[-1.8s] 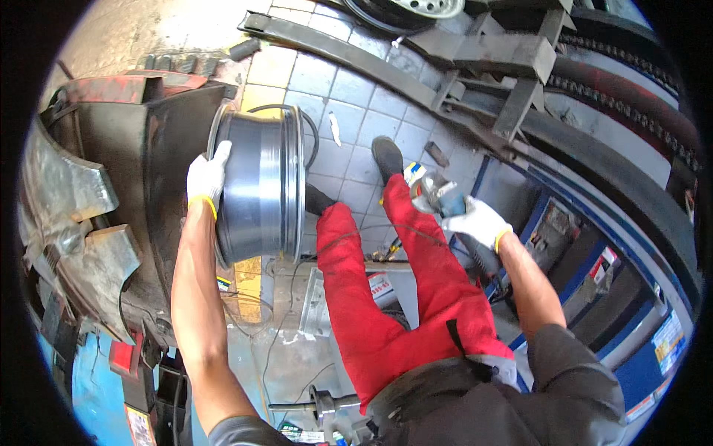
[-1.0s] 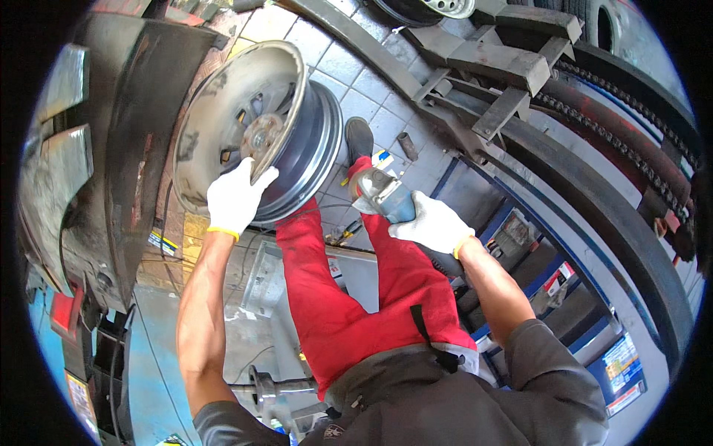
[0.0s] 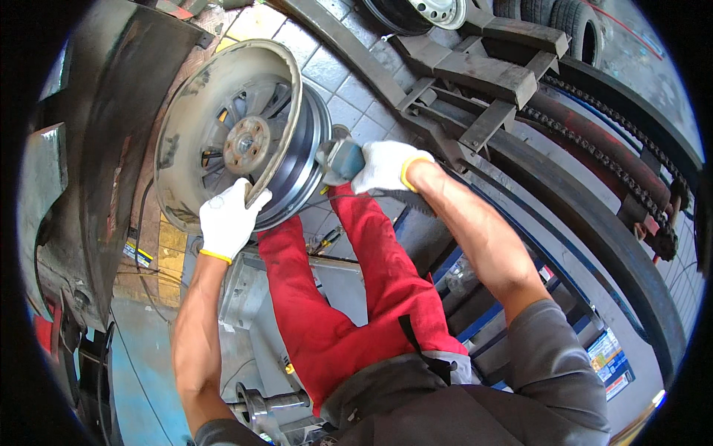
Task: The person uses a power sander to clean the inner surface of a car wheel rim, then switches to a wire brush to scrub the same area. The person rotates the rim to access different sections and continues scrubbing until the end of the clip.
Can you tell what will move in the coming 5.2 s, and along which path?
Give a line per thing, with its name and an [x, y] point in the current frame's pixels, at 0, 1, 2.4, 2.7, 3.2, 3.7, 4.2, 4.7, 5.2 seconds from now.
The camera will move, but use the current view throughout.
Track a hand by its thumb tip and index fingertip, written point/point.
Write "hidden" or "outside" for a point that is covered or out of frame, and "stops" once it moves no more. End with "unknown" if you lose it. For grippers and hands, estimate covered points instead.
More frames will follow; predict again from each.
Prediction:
dark grey alloy wheel rim: [243, 136] [244, 139] [245, 147] [251, 140] [251, 141] [248, 146] [244, 150] [238, 150] [248, 124]
blue and silver power sander: [351, 164] [338, 110] [392, 211] [373, 227] [331, 222] [349, 161] [332, 119] [325, 96] [421, 151]
left hand: [267, 193]/[245, 197] [250, 216]/[231, 216] [233, 162]/[199, 166] [279, 174]/[251, 174] [284, 179]/[262, 180] [281, 195]/[261, 198] [263, 216]/[246, 215] [245, 230]/[229, 228] [265, 161]/[239, 162]
right hand: [357, 188]/[370, 170] [341, 130]/[354, 120] [388, 232]/[400, 214] [371, 252]/[385, 228] [340, 238]/[348, 221] [357, 186]/[371, 172] [340, 140]/[349, 130] [319, 119]/[327, 104] [406, 156]/[409, 148]

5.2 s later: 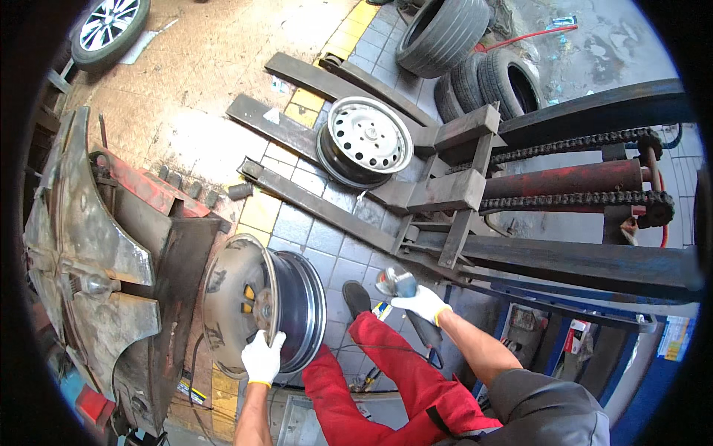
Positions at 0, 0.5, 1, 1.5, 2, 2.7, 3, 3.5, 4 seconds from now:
dark grey alloy wheel rim: [265, 307] [265, 298] [264, 324] [251, 325] [256, 320] [262, 309] [257, 299] [246, 296] [259, 312]
blue and silver power sander: [408, 294] [433, 298] [436, 313] [416, 328] [410, 334] [388, 332] [385, 331] [402, 316] [372, 331]
left hand: [282, 332]/[265, 334] [263, 316]/[262, 321] [254, 348]/[248, 342] [233, 378]/[237, 364] [261, 366]/[273, 342] [309, 347]/[312, 345] [304, 341]/[302, 345] [299, 328]/[294, 334] [404, 398]/[356, 375]
right hand: [394, 304]/[399, 295] [426, 321]/[429, 302] [430, 329]/[437, 311] [417, 345]/[424, 323] [413, 350]/[423, 328] [400, 344]/[410, 321] [396, 346]/[407, 318] [399, 342]/[400, 323] [364, 390]/[360, 363]

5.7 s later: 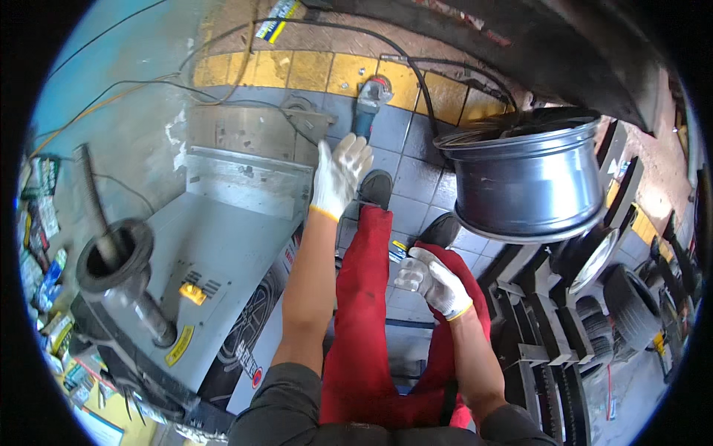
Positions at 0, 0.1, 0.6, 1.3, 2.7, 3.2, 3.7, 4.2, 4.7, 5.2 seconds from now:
dark grey alloy wheel rim: [524, 176] [524, 176] [524, 176] [524, 176] [524, 176] [540, 163] [550, 181] [548, 177] [551, 179] [550, 184]
metal wheel-weight pliers: hidden hidden hidden hidden [477, 415] [550, 241] [543, 180] [559, 180] [549, 175] [556, 203]
left hand: [321, 144]/[354, 139] [316, 201]/[354, 189] outside/[361, 419] [142, 371]/[148, 365] [449, 418]/[442, 394] [563, 172]/[574, 150] [573, 193]/[583, 169] [572, 191]/[580, 166] [576, 195]/[582, 164] [557, 204]/[584, 182]
right hand: [435, 266]/[411, 254] [441, 285]/[425, 272] [551, 277]/[543, 276] [455, 342]/[455, 325] [507, 408]/[501, 398] [555, 246]/[553, 241] [551, 177]/[557, 174] [557, 176]/[562, 174] [551, 171]/[561, 164] [567, 210]/[566, 201]

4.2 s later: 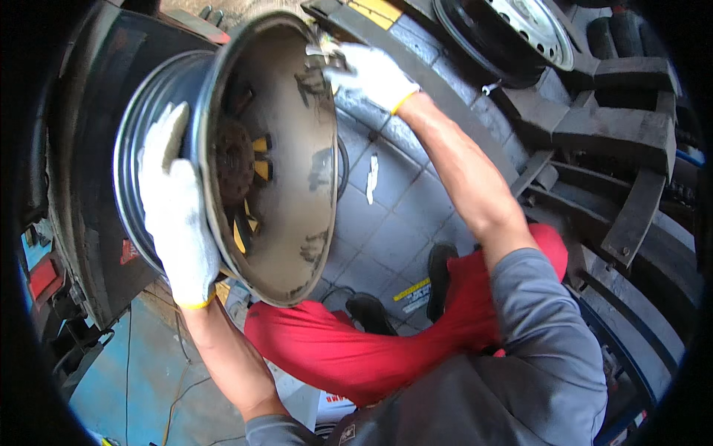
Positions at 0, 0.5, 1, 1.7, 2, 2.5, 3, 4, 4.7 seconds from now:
dark grey alloy wheel rim: [228, 158] [230, 155] [230, 157] [250, 158] [247, 164] [251, 161] [252, 154] [248, 168] [242, 175]
metal wheel-weight pliers: [334, 65] [332, 80] [378, 71] [418, 131] [394, 125] [385, 101] [386, 101] [373, 117] [363, 117]
left hand: [183, 161]/[177, 121] [179, 157]/[176, 114] [219, 183]/[185, 116] [224, 197]/[213, 110] [226, 188]/[204, 112] [230, 193]/[199, 120] [241, 204]/[206, 122] [240, 217]/[229, 148] [238, 240]/[210, 176]
right hand: [319, 73]/[329, 56] [319, 80]/[320, 56] [391, 50]/[380, 48] [409, 135]/[405, 131] [397, 134]/[402, 123] [367, 101]/[368, 93] [370, 92]/[363, 88] [363, 108]/[360, 103] [355, 102]/[353, 104]

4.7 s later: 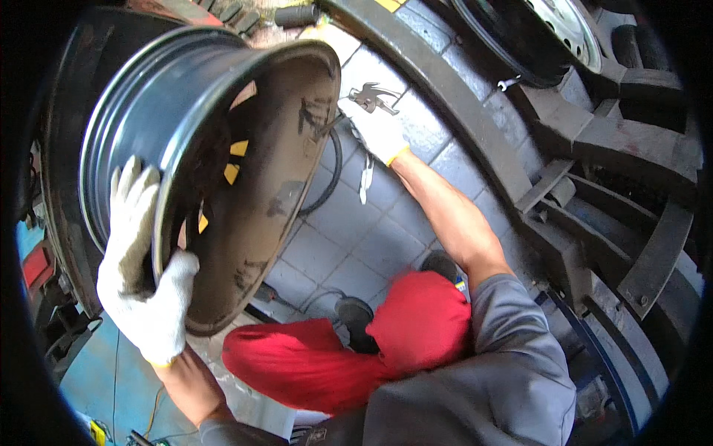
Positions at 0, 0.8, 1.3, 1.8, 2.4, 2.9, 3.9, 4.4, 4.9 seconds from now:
dark grey alloy wheel rim: [212, 173] [217, 173] [212, 189] [210, 185] [207, 184] [213, 190] [230, 200] [209, 174] [218, 214]
metal wheel-weight pliers: [359, 108] [357, 124] [368, 102] [339, 140] [338, 138] [356, 116] [348, 181] [402, 109] [341, 120]
left hand: [184, 257]/[153, 187] [182, 255]/[148, 183] [180, 267]/[153, 203] [184, 269]/[152, 203] [178, 268]/[145, 200] [174, 261]/[138, 198] [185, 162]/[149, 107] [248, 293]/[193, 290] [208, 304]/[185, 297]
right hand: [349, 91]/[349, 93] [351, 114]/[355, 122] [355, 94]/[349, 108] [326, 137]/[331, 133] [319, 136]/[324, 131] [338, 116]/[338, 131] [331, 181]/[332, 188] [380, 105]/[378, 109] [295, 93]/[299, 83]

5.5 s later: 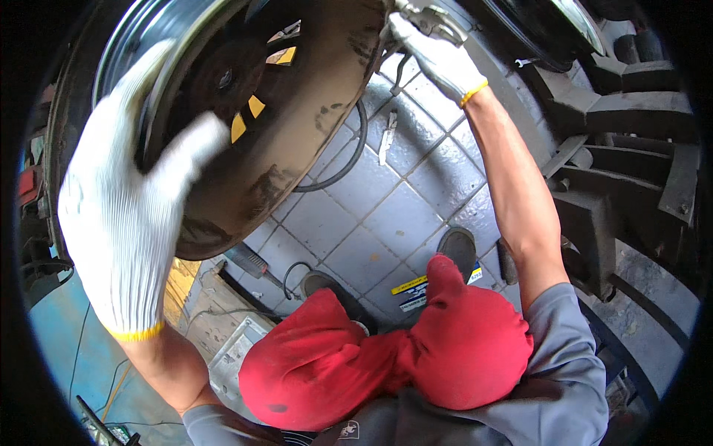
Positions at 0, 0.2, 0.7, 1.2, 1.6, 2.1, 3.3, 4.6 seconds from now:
dark grey alloy wheel rim: [239, 100] [259, 85] [236, 127] [243, 141] [232, 94] [234, 108] [258, 60] [271, 42]
metal wheel-weight pliers: [410, 38] [423, 27] [379, 89] [397, 96] [362, 3] [372, 41] [342, 67] [348, 82]
left hand: [186, 123]/[157, 48] [221, 199]/[173, 166] [169, 228]/[145, 170] [197, 113]/[178, 38] [261, 215]/[199, 196] [200, 239]/[154, 177] [215, 113]/[193, 31] [231, 117]/[207, 46]
right hand: [392, 24]/[391, 12] [405, 8]/[409, 18] [351, 87]/[359, 82] [379, 81]/[383, 100] outside [349, 33]/[358, 35] [335, 59]/[335, 77] [339, 66]/[335, 82]

